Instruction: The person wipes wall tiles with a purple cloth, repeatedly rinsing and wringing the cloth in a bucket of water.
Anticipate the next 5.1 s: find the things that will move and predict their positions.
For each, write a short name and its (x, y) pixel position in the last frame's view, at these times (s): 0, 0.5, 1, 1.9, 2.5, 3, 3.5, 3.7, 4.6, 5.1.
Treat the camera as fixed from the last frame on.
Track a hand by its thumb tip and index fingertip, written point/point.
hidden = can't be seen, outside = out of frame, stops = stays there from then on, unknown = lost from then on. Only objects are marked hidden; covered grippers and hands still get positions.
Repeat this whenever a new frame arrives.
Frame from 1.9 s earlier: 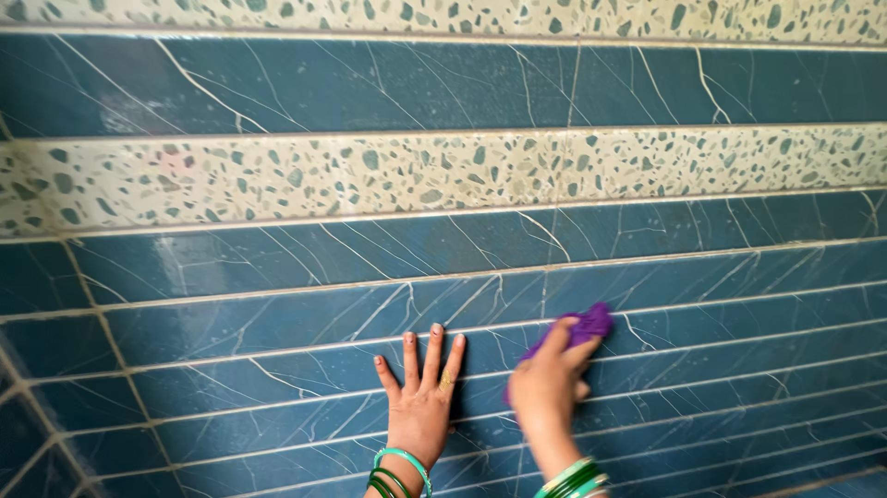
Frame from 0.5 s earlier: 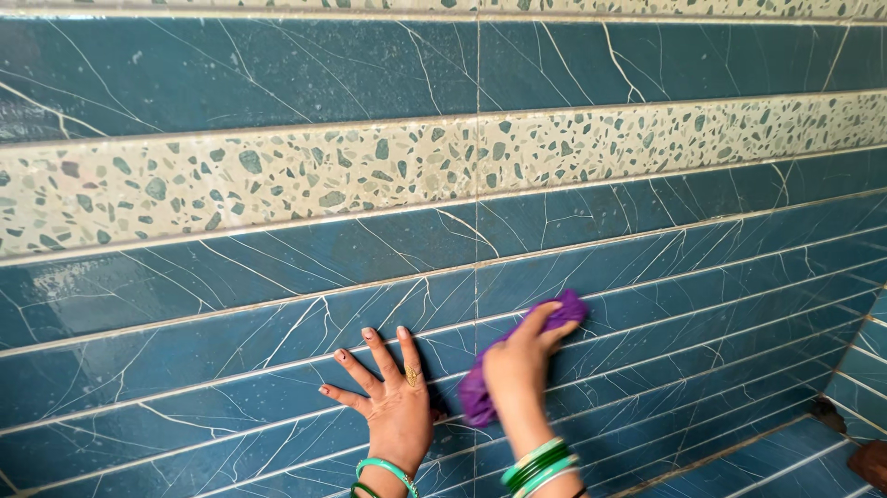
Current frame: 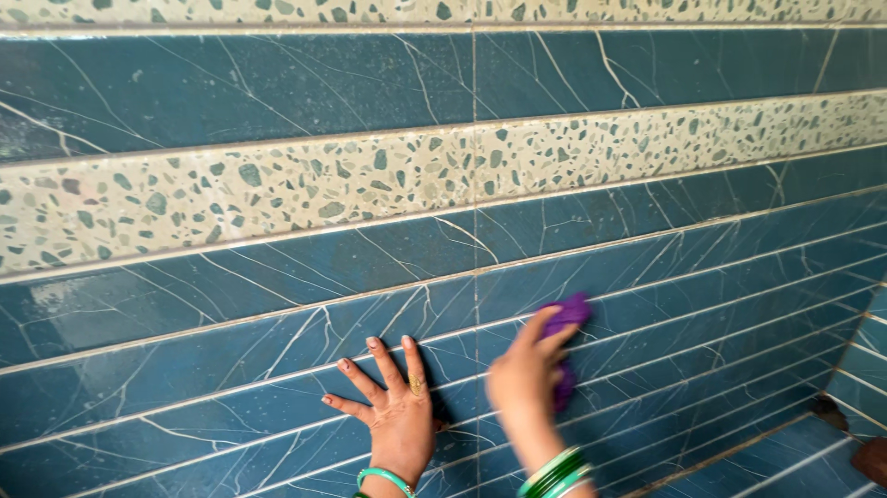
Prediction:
purple cloth: (561, 339) (551, 358) (582, 331) (522, 293) (576, 303) (593, 284) (528, 312) (610, 272) (586, 226) (521, 221)
left hand: (434, 415)/(406, 342) (441, 420)/(405, 339) (435, 412)/(424, 313) (427, 311)/(434, 219) (404, 298)/(439, 216) (413, 307)/(442, 213) (445, 350)/(443, 216) (458, 327)/(449, 212) (389, 224)/(364, 162) (391, 225)/(363, 164)
right hand: (512, 356)/(558, 302) (544, 341)/(594, 296) (525, 321)/(563, 265) (495, 328)/(522, 263) (563, 279)/(631, 227) (523, 304)/(555, 220) (522, 300)/(477, 278) (609, 245)/(620, 188) (598, 192)/(624, 146) (514, 186)/(561, 143)

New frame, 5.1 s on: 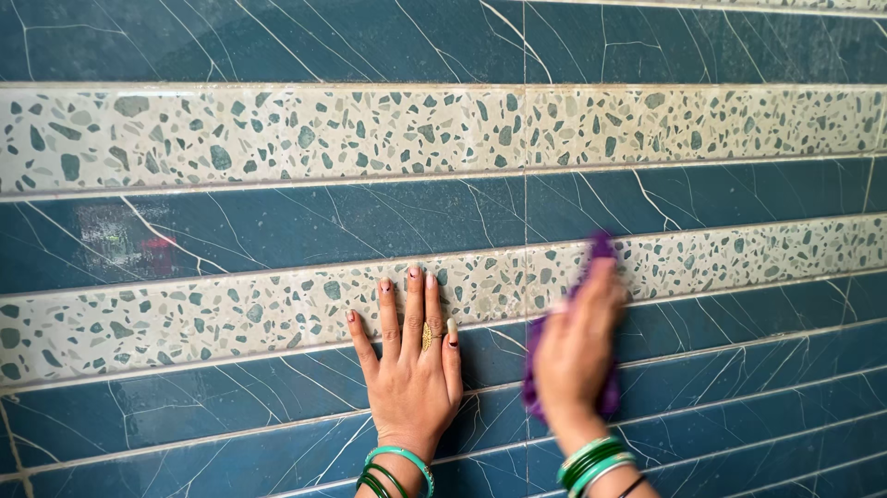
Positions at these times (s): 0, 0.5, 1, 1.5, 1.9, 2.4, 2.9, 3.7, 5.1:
purple cloth: (571, 332) (614, 322) (470, 360) (643, 326) (475, 340) (616, 332) (488, 376) (527, 390) (505, 443)
left hand: (448, 332)/(427, 277) (432, 319)/(421, 262) (406, 316)/(387, 259) (410, 314)/(390, 259) (408, 315)/(386, 258) (410, 316)/(391, 261) (408, 317)/(389, 260) (414, 318)/(394, 262) (419, 321)/(402, 265)
right hand: (562, 298)/(606, 261) (627, 283)/(647, 239) (445, 336)/(430, 282) (655, 285)/(702, 249) (433, 354)/(419, 306) (628, 296)/(657, 256) (464, 371)/(440, 337) (484, 367)/(477, 335) (470, 441)/(438, 424)

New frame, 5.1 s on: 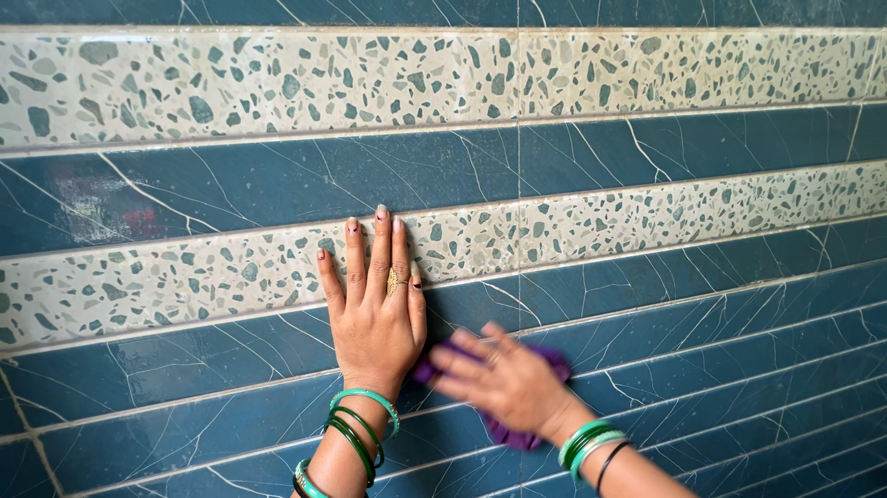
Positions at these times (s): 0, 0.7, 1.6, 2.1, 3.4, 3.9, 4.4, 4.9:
purple cloth: (499, 390) (544, 326) (543, 310) (465, 376) (493, 372) (475, 385) (562, 328) (529, 365)
right hand: (466, 390)/(434, 376) (514, 299)/(521, 257) (558, 247)/(560, 214) (454, 293)/(455, 274) (488, 267)/(495, 261) (462, 291)/(472, 287) (513, 273)/(514, 273) (512, 280)/(507, 277)

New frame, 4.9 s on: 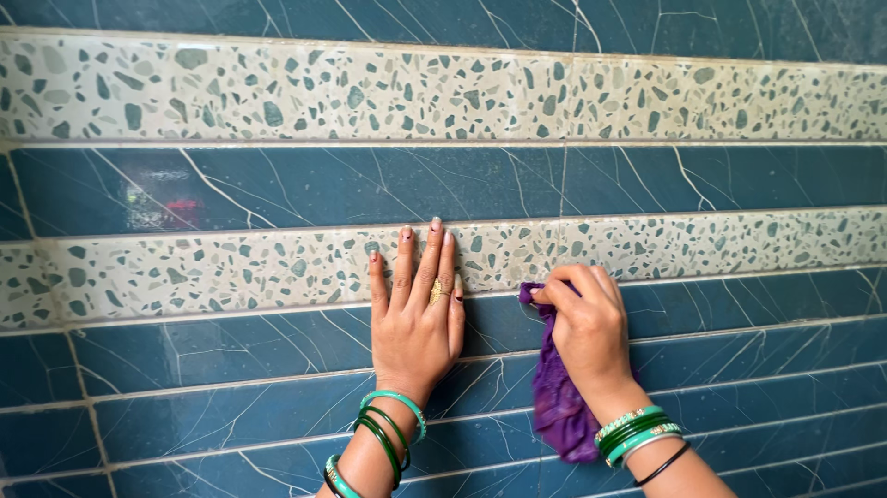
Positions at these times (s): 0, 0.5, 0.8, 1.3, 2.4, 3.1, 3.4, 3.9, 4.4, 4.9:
purple cloth: (561, 380) (596, 375) (625, 372) (657, 370) (532, 396) (594, 383) (624, 380) (560, 403) (510, 444) (643, 390)
left hand: (453, 290)/(444, 234) (455, 291)/(448, 235) (462, 292)/(453, 238) (469, 294)/(461, 241) (481, 296)/(470, 243) (482, 298)/(475, 245) (482, 298)/(477, 245) (486, 299)/(479, 244) (489, 303)/(481, 248) (491, 309)/(487, 255)
right hand: (548, 295)/(544, 291) (601, 286)/(596, 289) (640, 288)/(628, 288) (678, 283)/(678, 281) (537, 308)/(542, 310) (611, 291)/(604, 290) (642, 288)/(651, 289) (569, 311)/(569, 314) (512, 346)/(506, 350) (653, 301)/(656, 303)

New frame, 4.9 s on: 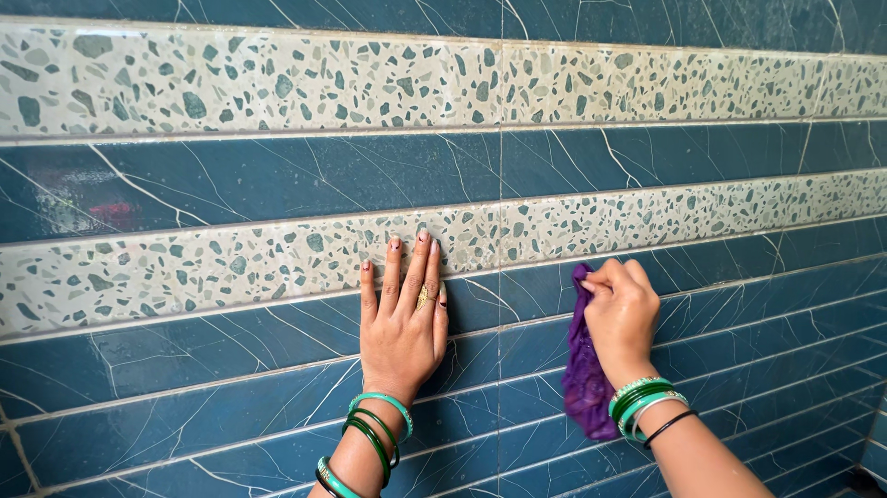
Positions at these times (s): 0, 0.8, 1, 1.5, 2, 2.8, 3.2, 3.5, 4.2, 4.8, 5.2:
purple cloth: (586, 360) (472, 400) (475, 399) (566, 358) (525, 366) (556, 366) (568, 360) (531, 387) (572, 394) (617, 390) (592, 398)
left hand: (441, 296)/(433, 244) (444, 301)/(435, 248) (444, 302)/(438, 249) (444, 302)/(439, 250) (447, 304)/(442, 252) (449, 306)/(444, 253) (449, 308)/(446, 254) (451, 309)/(447, 256) (456, 313)/(453, 260) (459, 317)/(457, 265) (462, 324)/(459, 269)
right hand: (592, 277)/(594, 279) (472, 308)/(475, 308) (482, 304)/(480, 308) (569, 271)/(580, 274) (525, 279)/(533, 278) (557, 280)/(552, 281) (567, 279)/(577, 277) (528, 300)/(530, 299) (566, 311)/(561, 313) (615, 310)/(624, 311) (588, 314)/(598, 312)

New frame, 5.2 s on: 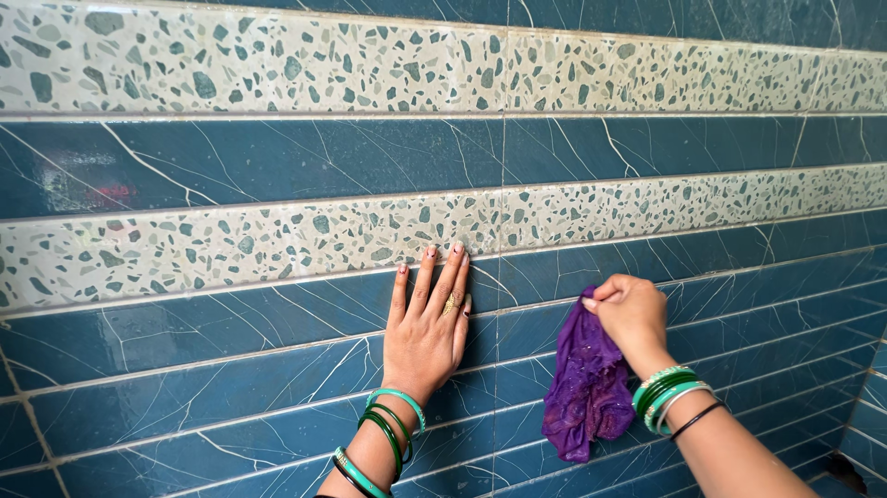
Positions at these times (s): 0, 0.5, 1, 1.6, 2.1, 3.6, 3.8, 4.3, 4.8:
purple cloth: (588, 380) (556, 395) (503, 431) (502, 423) (478, 461) (445, 286) (458, 272) (544, 270) (447, 374)
left hand: (466, 306)/(464, 253) (478, 330)/(480, 274) (472, 401)/(472, 343) (460, 401)/(469, 395) (470, 360)/(477, 372) (375, 265)/(355, 215) (376, 264)/(356, 217) (386, 273)/(362, 224) (402, 296)/(379, 253)
right hand: (587, 300)/(596, 298) (549, 314)/(555, 309) (481, 349)/(478, 339) (532, 318)/(531, 303) (522, 407)/(534, 387) (459, 287)/(467, 240) (409, 289)/(418, 246) (535, 273)/(532, 234) (433, 404)/(410, 385)

